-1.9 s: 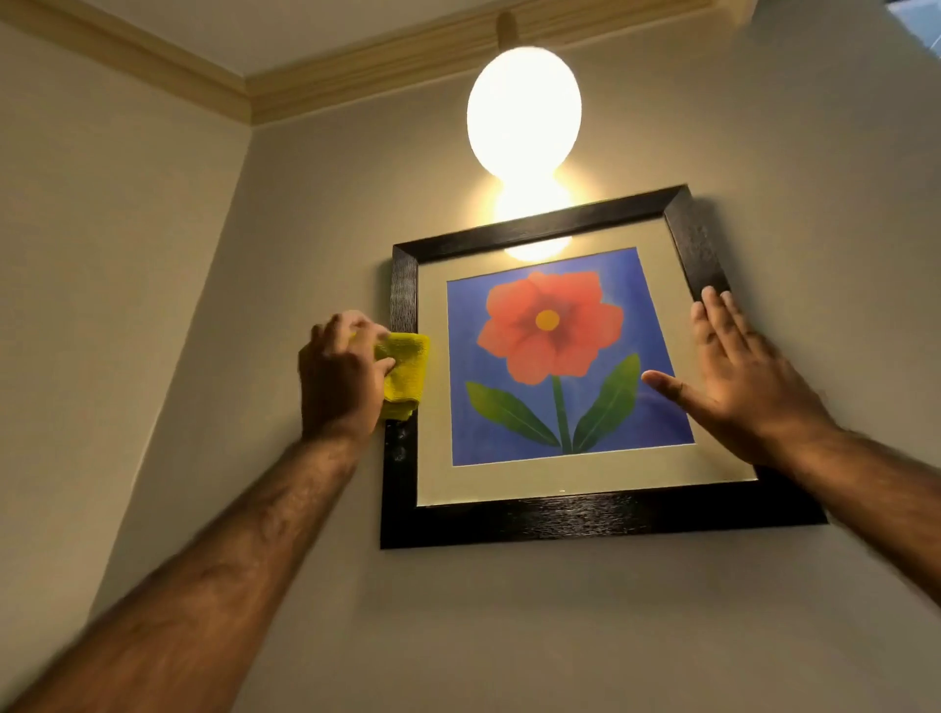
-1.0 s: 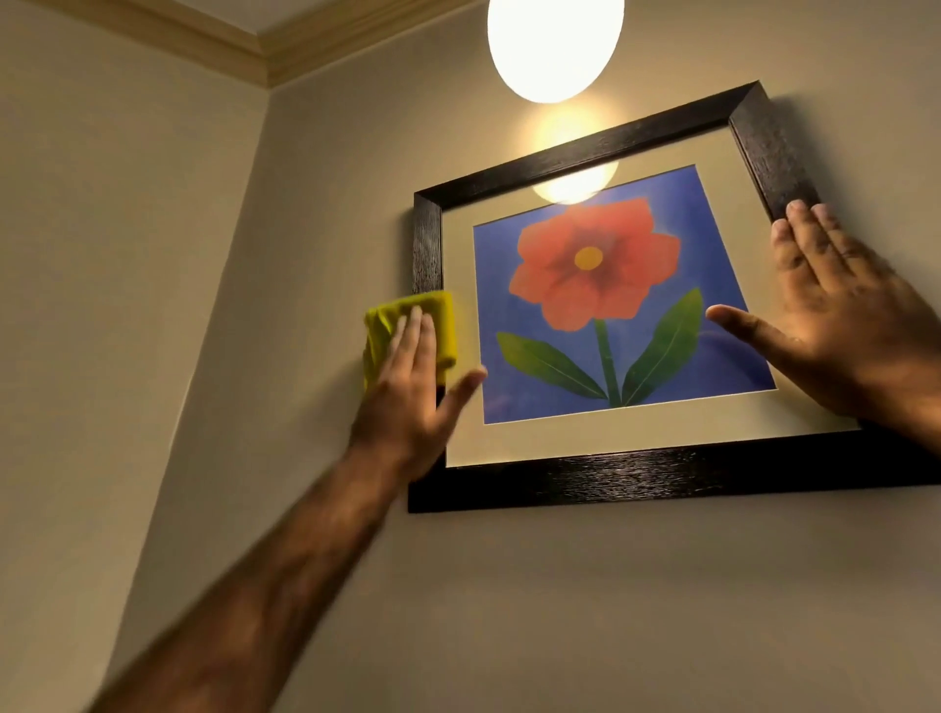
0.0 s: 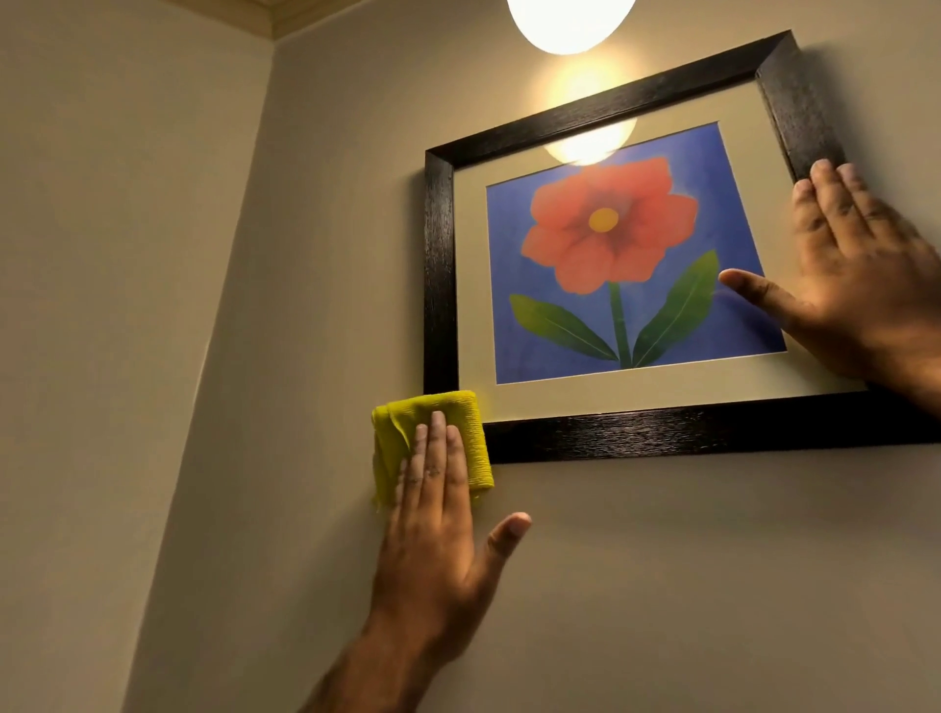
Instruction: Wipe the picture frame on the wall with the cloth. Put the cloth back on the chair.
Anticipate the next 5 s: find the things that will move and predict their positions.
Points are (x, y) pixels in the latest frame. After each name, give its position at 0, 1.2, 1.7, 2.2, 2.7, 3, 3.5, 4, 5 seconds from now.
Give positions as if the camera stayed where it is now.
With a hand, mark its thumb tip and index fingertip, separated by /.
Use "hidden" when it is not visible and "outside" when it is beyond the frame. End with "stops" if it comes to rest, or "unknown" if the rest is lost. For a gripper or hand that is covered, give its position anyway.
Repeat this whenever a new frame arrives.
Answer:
folded yellow cloth: (431, 447) (426, 205) (422, 350) (428, 371) (427, 375) (407, 389) (278, 454) outside hidden
left hand: (517, 521)/(450, 425) (487, 229)/(435, 189) (488, 405)/(438, 327) (417, 348)/(436, 336) (425, 351)/(411, 332) (390, 366)/(378, 352) (254, 429)/(249, 409) outside unknown
right hand: (732, 272)/(817, 179) (736, 271)/(820, 173) (735, 269)/(820, 178) (735, 272)/(821, 181) (734, 273)/(819, 180) (736, 267)/(816, 182) (302, 421)/(355, 393) outside unknown

